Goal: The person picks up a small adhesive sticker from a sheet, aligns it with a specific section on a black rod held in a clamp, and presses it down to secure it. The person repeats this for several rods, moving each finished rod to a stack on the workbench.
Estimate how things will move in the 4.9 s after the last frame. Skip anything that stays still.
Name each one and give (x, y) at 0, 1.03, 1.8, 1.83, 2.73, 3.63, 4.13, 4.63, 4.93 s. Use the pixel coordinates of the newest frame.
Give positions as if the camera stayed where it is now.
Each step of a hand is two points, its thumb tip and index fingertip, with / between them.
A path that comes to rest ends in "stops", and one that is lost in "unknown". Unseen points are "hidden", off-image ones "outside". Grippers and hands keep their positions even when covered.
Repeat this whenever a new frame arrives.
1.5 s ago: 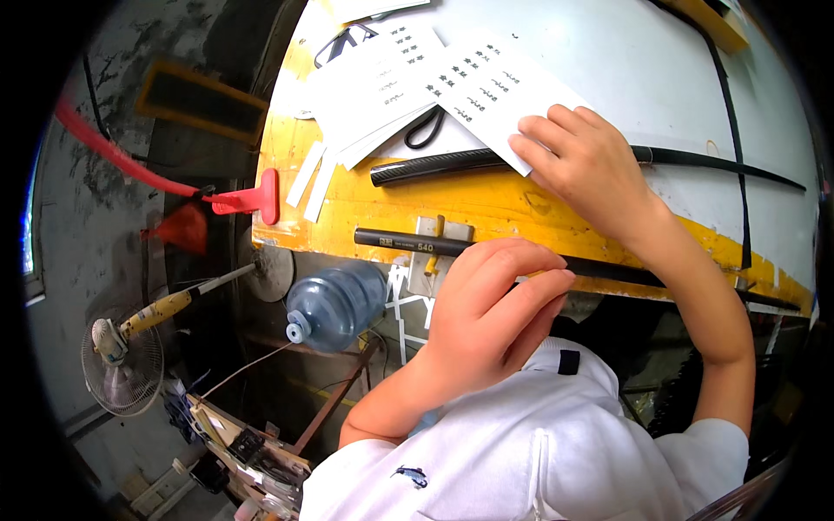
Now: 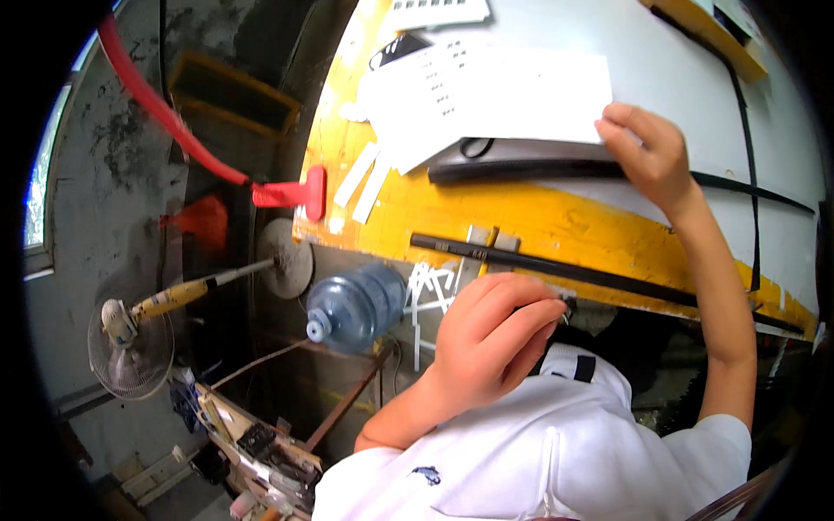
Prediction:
white sticker sheet with gold characters: (534, 95) (515, 105) stops
slim matte black rod: (612, 281) (593, 277) (600, 276) stops
clear sticker with two gold characters: hidden hidden hidden hidden hidden (462, 50) (495, 30) (637, 147) (656, 278)
left hand: (539, 314)/(556, 305) (435, 257)/(426, 236) (439, 155)/(440, 128) (450, 147)/(450, 120) (481, 148)/(484, 102) (483, 147)/(484, 102) (482, 146)/(485, 102) (483, 150)/(487, 111) (442, 269)/(446, 227)
right hand: (611, 133)/(610, 128) (599, 238)/(601, 202) (525, 107)/(515, 91) (516, 96)/(507, 82) (457, 67)/(453, 60) (460, 58)/(453, 47) (491, 15)/(486, 15) (635, 119)/(630, 108) (656, 257)/(658, 246)

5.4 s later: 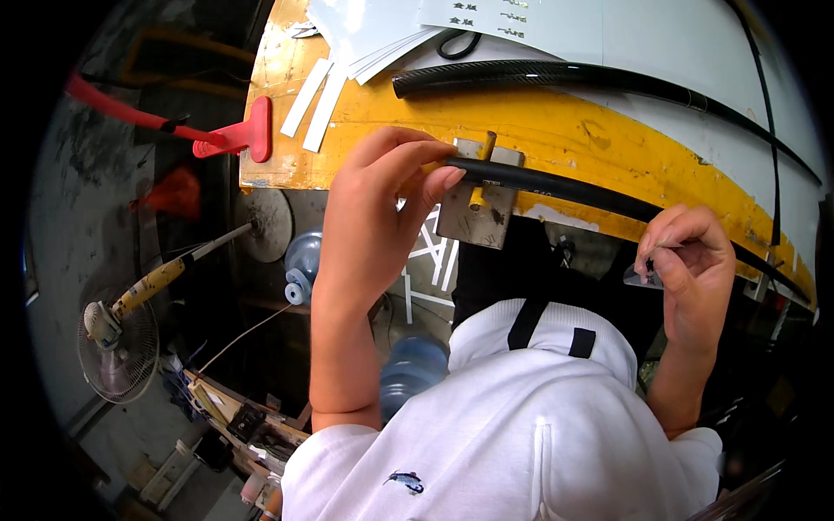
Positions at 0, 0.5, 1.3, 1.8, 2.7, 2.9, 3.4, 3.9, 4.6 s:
slim matte black rod: (612, 202) (607, 198) (630, 214) stops
clear sticker with two gold characters: (645, 274) (614, 282) (571, 313) (582, 296) (531, 191) (527, 189) (522, 182) stops
left hand: (456, 177)/(453, 149) (460, 189)/(463, 158) (555, 317)/(554, 252) (562, 310)/(540, 286) (492, 189)/(460, 196) (490, 189)/(462, 194) (484, 185)/(462, 186) stops
right hand: (651, 253)/(668, 241) (621, 265)/(635, 247) (600, 312)/(603, 268) (579, 307)/(595, 292) (577, 213)/(588, 181) (571, 206)/(590, 155) (557, 203)/(578, 144) (556, 207)/(590, 146) (557, 213)/(589, 140)

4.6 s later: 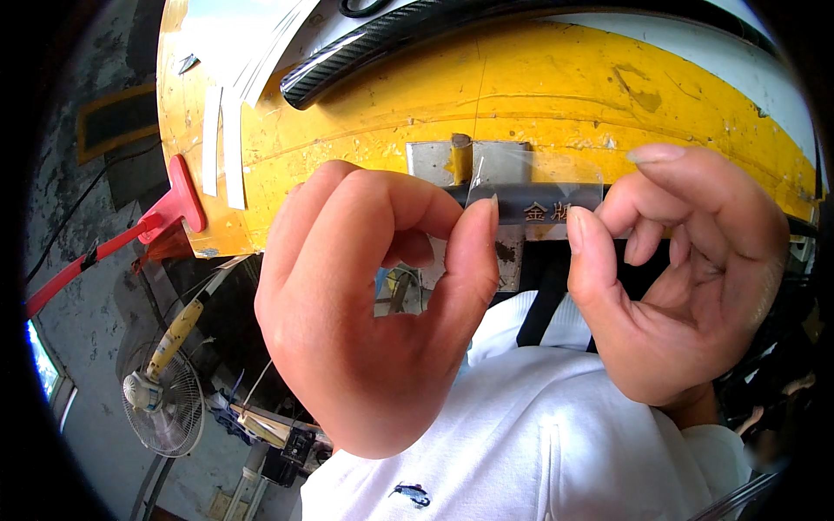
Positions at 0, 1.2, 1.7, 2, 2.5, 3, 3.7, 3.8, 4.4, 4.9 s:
slim matte black rod: (586, 197) (586, 197) (586, 197) (586, 197) (586, 197) (721, 274) hidden hidden hidden hidden
clear sticker with two gold characters: (537, 198) (540, 200) (540, 206) (550, 199) (544, 200) (579, 260) (758, 408) (762, 373) (794, 358) (795, 354)
left hand: (463, 211)/(435, 228) (462, 217)/(437, 231) (461, 216)/(437, 229) (462, 213)/(438, 224) (458, 206)/(430, 221) (481, 262)/(449, 266) (707, 460)/(689, 436) (723, 442)/(714, 417) (745, 395)/(754, 375) (753, 393)/(755, 375)
right hand: (589, 223)/(649, 122) (598, 227)/(642, 128) (618, 231)/(640, 179) (594, 261)/(542, 203) (580, 258)/(541, 192) (729, 250)/(741, 217) unknown

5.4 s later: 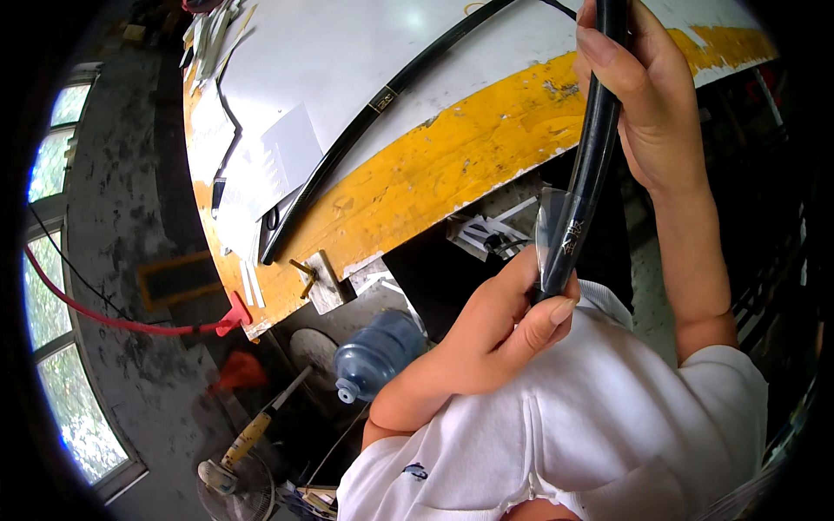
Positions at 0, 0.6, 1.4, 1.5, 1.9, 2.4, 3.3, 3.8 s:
slim matte black rod: (607, 72) outside outside outside outside (681, 24) outside outside
left hand: (575, 305)/(570, 295) (498, 312)/(502, 307) (423, 324)/(418, 313) (424, 317)/(419, 307) (431, 301)/(423, 292) (436, 304)/(425, 296) (388, 122)/(364, 119) (389, 50)/(369, 44)
right hand: (582, 35)/(584, 21) (545, 76)/(549, 68) (570, 122)/(586, 122) (564, 142)/(583, 138) (566, 147)/(579, 146) (602, 198)/(597, 172) (617, 85)/(606, 52) (616, 97)/(606, 71)

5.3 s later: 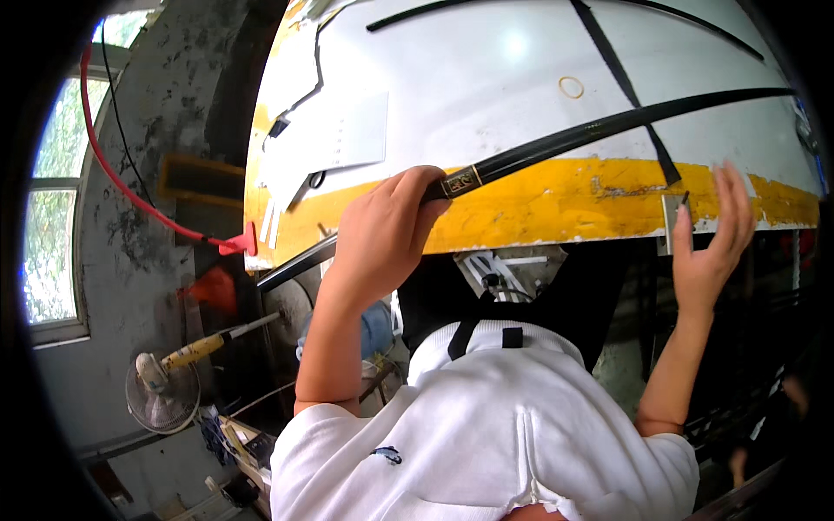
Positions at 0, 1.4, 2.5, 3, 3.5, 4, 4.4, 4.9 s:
white sticker sheet with gold characters: (352, 133) (352, 133) (366, 133) (384, 144) (367, 121) (420, 206) (430, 202) (429, 206)
glossy black rod with gold bands: (528, 155) (448, 232) (414, 228) (428, 228) (427, 227) (313, 236) stops
clear sticker with gold script: hidden hidden hidden hidden (367, 104) (433, 186) (438, 196) (439, 205)
left hand: (441, 203)/(434, 179) (391, 250)/(387, 224) (352, 142)/(313, 145) (369, 147)/(320, 135) (340, 127)/(342, 117) (365, 277)/(406, 211) (366, 302)/(427, 215) (363, 307)/(426, 224)
right hand: (686, 205)/(709, 168) (622, 216)/(611, 200) (463, 207)/(458, 199) (469, 219)/(467, 210) (477, 205)/(472, 188) (454, 209)/(451, 153) (459, 204)/(454, 160) (454, 207)/(443, 172)

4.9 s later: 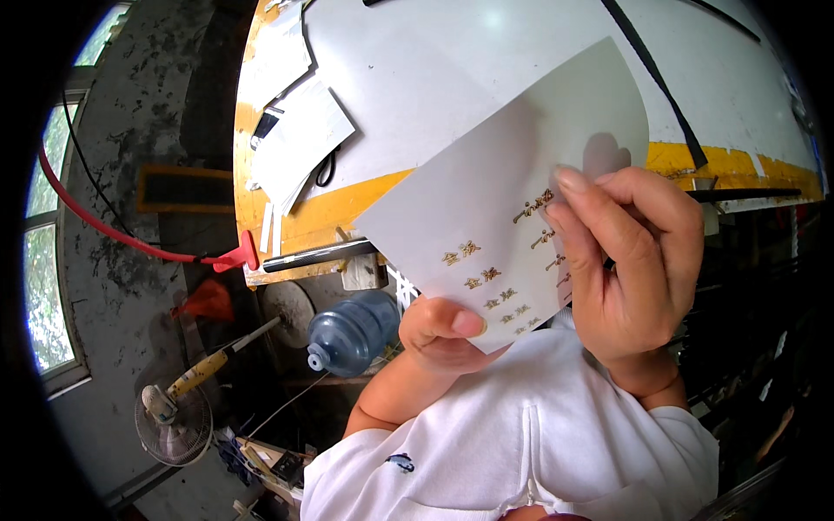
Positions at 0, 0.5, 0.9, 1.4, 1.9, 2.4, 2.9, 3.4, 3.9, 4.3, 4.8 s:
white sticker sheet with gold characters: (502, 202) (496, 209) (490, 217) (427, 141) (416, 107) stops
glossy black rod with gold bands: (352, 247) (352, 247) (352, 247) (352, 247) (352, 247) (639, 250) hidden hidden (794, 220) (782, 220) (780, 212)
clear sticker with gold script: (533, 206) (541, 215) (538, 212) (545, 192) (630, 219) (711, 279) (752, 327) (735, 247) (711, 238) stops
left hand: (447, 339)/(512, 228) (454, 333)/(511, 229) (462, 319)/(502, 231) (418, 207)/(413, 175) (458, 215)/(448, 175) (534, 281)/(517, 251) (759, 303)/(752, 238) (749, 284)/(733, 203) (717, 239)/(695, 193) (711, 250)/(712, 202) (723, 253)/(694, 202)
right hand: (558, 209)/(570, 172) (572, 199)/(592, 177) (573, 196)/(584, 188) (575, 182)/(588, 159) (646, 226)/(658, 205) (715, 283)/(723, 273) (766, 323)/(775, 312) (757, 254)/(766, 253) (735, 251)/(751, 251) (741, 262)/(754, 261) (739, 258)/(751, 257)

